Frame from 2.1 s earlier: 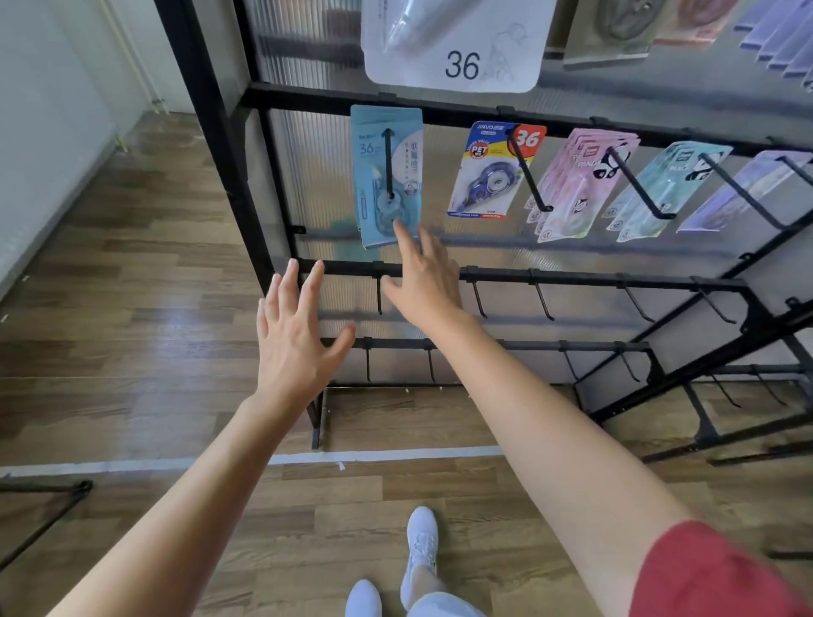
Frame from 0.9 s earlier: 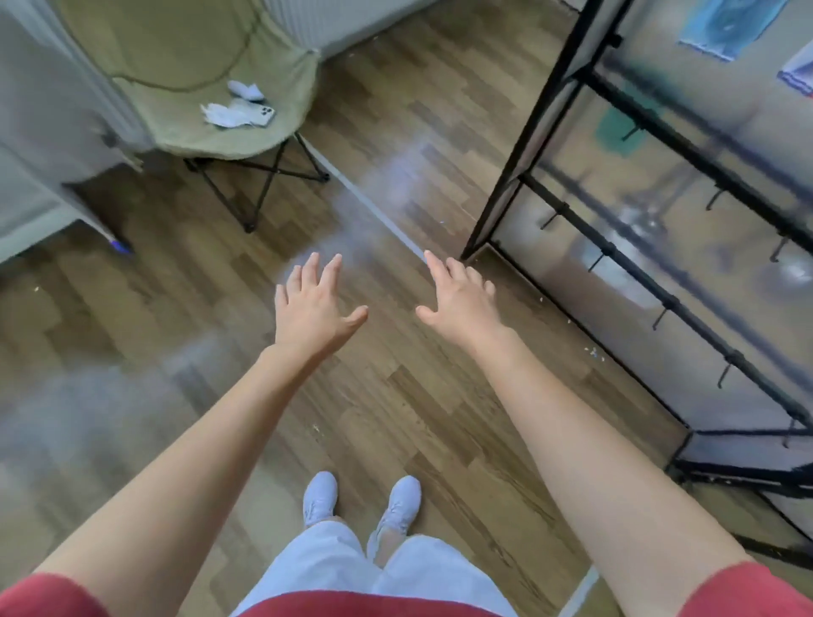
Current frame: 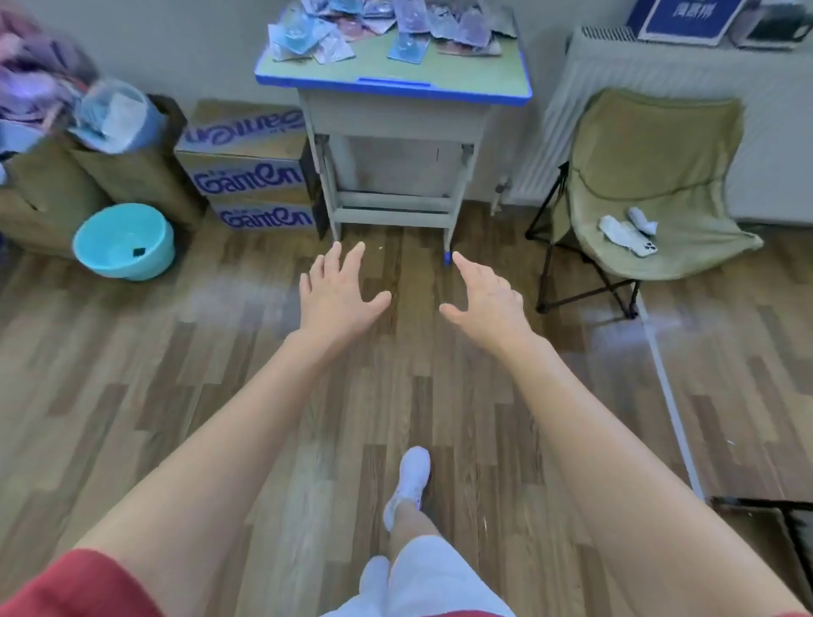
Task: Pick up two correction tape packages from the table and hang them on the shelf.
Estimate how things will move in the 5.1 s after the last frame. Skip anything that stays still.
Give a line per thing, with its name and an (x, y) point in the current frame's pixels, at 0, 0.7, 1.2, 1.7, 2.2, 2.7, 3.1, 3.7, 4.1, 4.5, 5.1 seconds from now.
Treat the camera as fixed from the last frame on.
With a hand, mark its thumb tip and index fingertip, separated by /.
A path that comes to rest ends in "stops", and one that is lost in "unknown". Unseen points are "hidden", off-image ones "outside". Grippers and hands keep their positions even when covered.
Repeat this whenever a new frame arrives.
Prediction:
light blue correction tape package: (297, 32) (297, 32) (297, 32) (297, 32) (308, 37) (311, 29) (313, 30) (350, 21) (386, 48) (428, 148) (515, 329)
purple correction tape package: (410, 15) (410, 15) (410, 15) (410, 15) (408, 10) (409, 9) outside (422, 9) (437, 91) (447, 230) (515, 477)
left hand: (383, 286)/(357, 238) (351, 87)/(325, 50) (343, 31)/(324, 2) (329, 45)/(315, 22) (327, 48)/(319, 25) (331, 41)/(322, 20) (332, 38)/(322, 18) (363, 40)/(366, 21) (397, 74)/(412, 59) (433, 179)/(460, 164) (518, 367)/(556, 355)
right hand: (440, 300)/(456, 247) (398, 92)/(408, 52) (390, 23)/outside (395, 27)/(405, 3) (395, 27)/(405, 9) (395, 25)/(405, 4) (395, 14)/outside (403, 26)/(426, 7) (414, 93)/(449, 85) (423, 220)/(465, 227) (487, 444)/(544, 480)

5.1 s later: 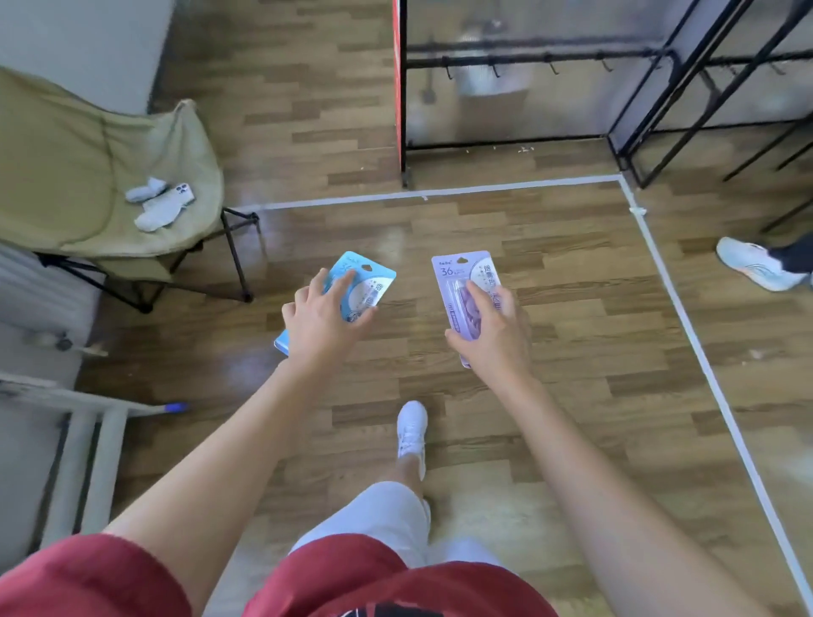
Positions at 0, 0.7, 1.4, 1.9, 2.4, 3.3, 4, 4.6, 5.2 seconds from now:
light blue correction tape package: (337, 303) (527, 84) outside outside outside outside outside outside outside
purple correction tape package: (471, 304) (636, 94) outside outside outside outside outside outside outside
left hand: (373, 301)/(355, 268) (556, 83)/(539, 50) outside outside outside outside outside outside outside
right hand: (448, 328)/(468, 281) (615, 109)/(640, 72) outside outside outside outside outside outside outside

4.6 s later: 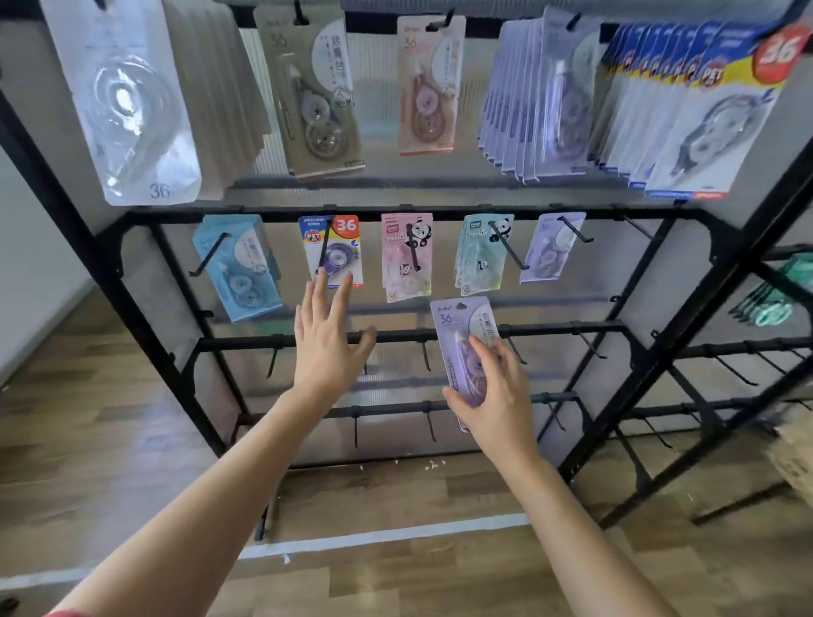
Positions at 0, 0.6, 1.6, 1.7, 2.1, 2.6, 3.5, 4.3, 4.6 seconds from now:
purple correction tape package: (470, 356) (595, 300) (574, 251) (565, 249) (560, 244) (560, 244) hidden hidden hidden
left hand: (369, 323)/(345, 268) (474, 305)/(455, 254) (487, 304)/(473, 257) (486, 303)/(472, 257) (477, 320)/(462, 272) (425, 427)/(393, 382) unknown
right hand: (444, 388)/(469, 338) (558, 335)/(584, 296) (547, 285)/(565, 249) (544, 284)/(556, 246) (544, 282)/(555, 240) (495, 397)/(488, 352) outside unknown

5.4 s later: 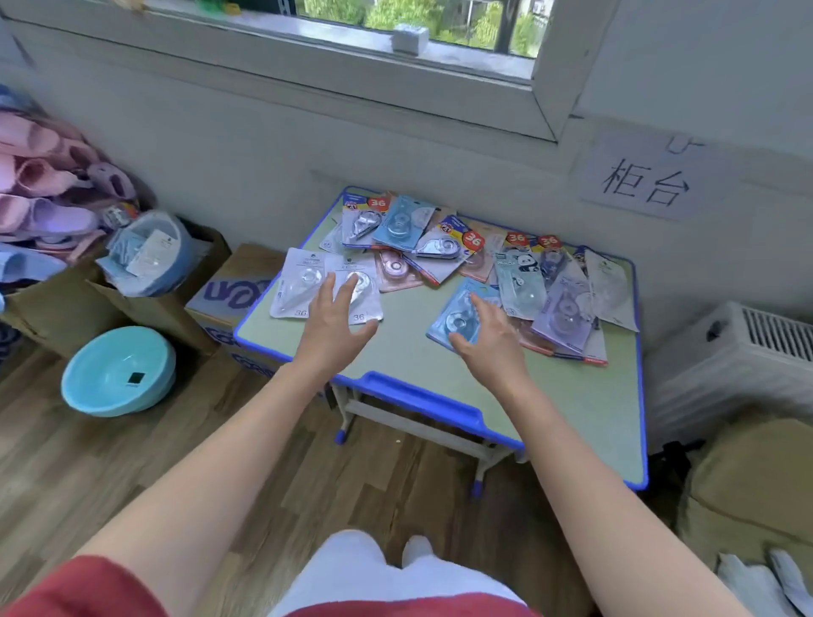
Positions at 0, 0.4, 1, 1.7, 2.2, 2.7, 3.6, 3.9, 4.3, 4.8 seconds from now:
light blue correction tape package: (404, 221) (404, 221) (408, 220) (384, 202) (377, 208) (424, 306) outside outside hidden hidden
PET 36 correction tape package: (443, 248) (443, 248) (442, 247) (446, 251) (451, 249) (490, 377) outside hidden hidden hidden
left hand: (372, 318)/(352, 272) (401, 245)/(389, 210) (423, 238)/(421, 206) (399, 221)/(394, 190) (390, 230)/(389, 193) (432, 340)/(442, 291) outside outside unknown
right hand: (453, 332)/(472, 293) (437, 269)/(462, 244) (441, 253)/(465, 234) (412, 242)/(460, 236) (415, 253)/(466, 230) (448, 380)/(514, 359) outside unknown

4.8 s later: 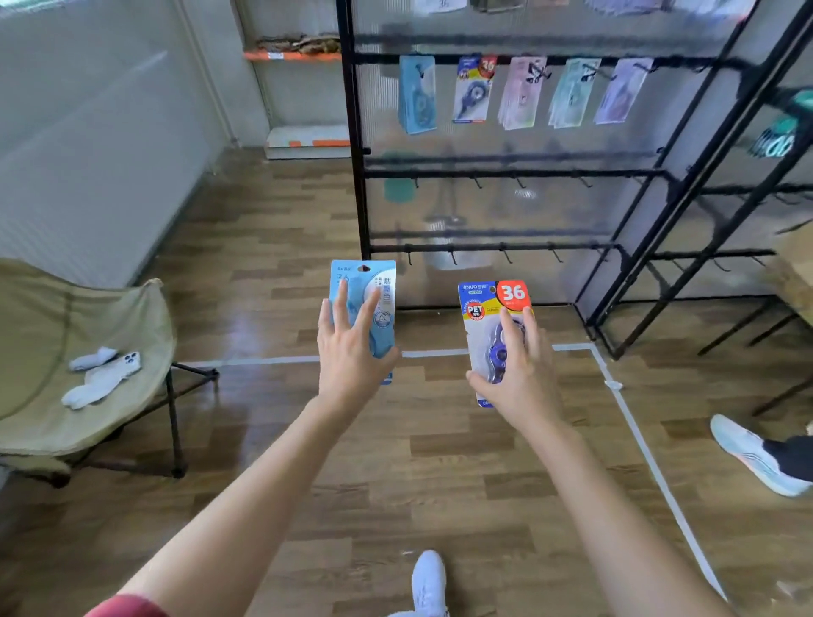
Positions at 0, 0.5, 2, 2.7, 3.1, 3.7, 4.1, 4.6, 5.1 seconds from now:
light blue correction tape package: (362, 321) (410, 187) (415, 125) (411, 106) (414, 103) stops
PET 36 correction tape package: (495, 342) (519, 182) (502, 90) (497, 90) (501, 91) (494, 104) (490, 100) (476, 88) (482, 85)
left hand: (394, 343)/(373, 286) (446, 193)/(430, 143) (444, 123)/(427, 83) (437, 115)/(425, 73) (430, 109)/(416, 68) (445, 88)/(437, 47) (445, 83)/(436, 48) (443, 88)/(435, 50) (443, 127)/(435, 77)
right hand: (468, 373)/(504, 309) (494, 211)/(523, 159) (484, 117)/(503, 74) (479, 114)/(502, 72) (481, 114)/(506, 73) (472, 138)/(494, 99) (471, 127)/(491, 88) (460, 113)/(475, 79) (475, 127)/(484, 98)

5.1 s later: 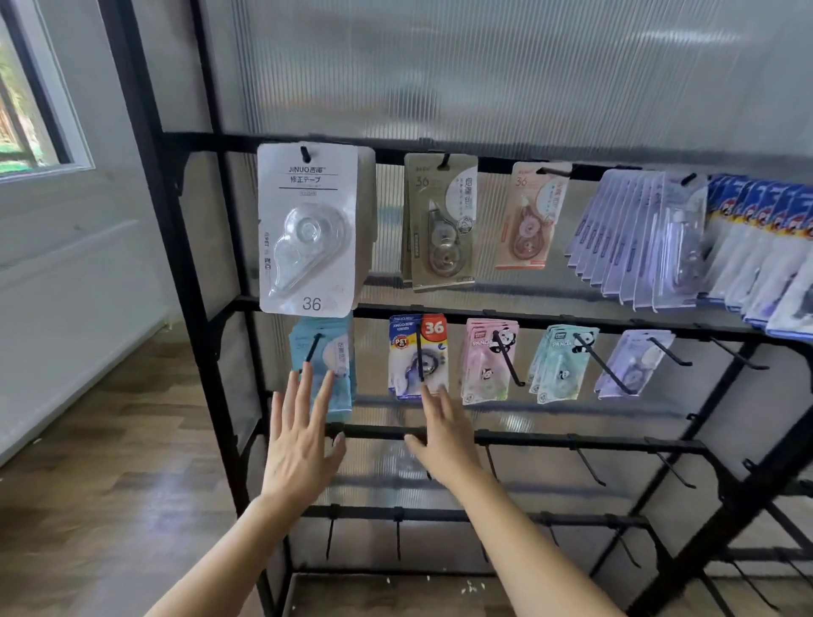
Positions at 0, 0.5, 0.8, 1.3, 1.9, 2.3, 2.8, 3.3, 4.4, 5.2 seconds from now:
left hand: (342, 441)/(327, 370) (333, 584)/(296, 515) outside unknown
right hand: (405, 429)/(423, 379) (408, 578)/(412, 489) outside unknown

